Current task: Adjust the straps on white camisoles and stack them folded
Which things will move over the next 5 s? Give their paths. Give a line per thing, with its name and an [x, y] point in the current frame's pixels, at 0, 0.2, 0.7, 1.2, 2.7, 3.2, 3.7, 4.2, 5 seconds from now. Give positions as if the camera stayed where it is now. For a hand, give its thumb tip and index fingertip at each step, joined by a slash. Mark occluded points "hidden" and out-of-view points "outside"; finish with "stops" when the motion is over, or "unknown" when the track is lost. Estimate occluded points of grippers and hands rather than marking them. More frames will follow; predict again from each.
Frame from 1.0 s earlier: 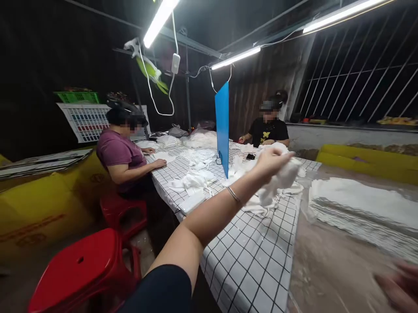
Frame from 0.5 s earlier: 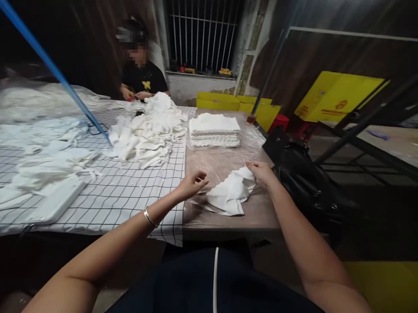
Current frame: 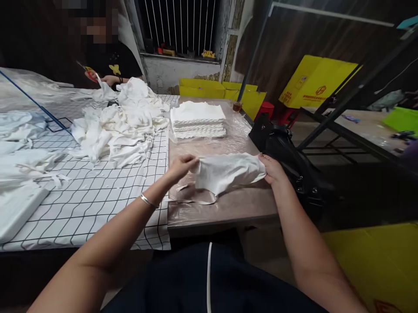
white camisole: [229, 172] [224, 162] [215, 100] [213, 196] [220, 201] [220, 200] [208, 200] [211, 202] [212, 202]
left hand: [202, 160]/[199, 165] [195, 142]/[191, 143] [165, 60]/[167, 72] [185, 216]/[181, 211] [198, 152]/[200, 153] [190, 114]/[190, 111] [202, 147]/[213, 137] [198, 176]/[193, 178] [199, 194]/[196, 197]
right hand: [254, 153]/[255, 158] [256, 146]/[256, 152] [262, 101]/[267, 103] [241, 210]/[246, 200] [186, 211]/[182, 194] [186, 211]/[181, 196] [206, 150]/[203, 155] [209, 160]/[212, 162] [194, 183]/[201, 186]

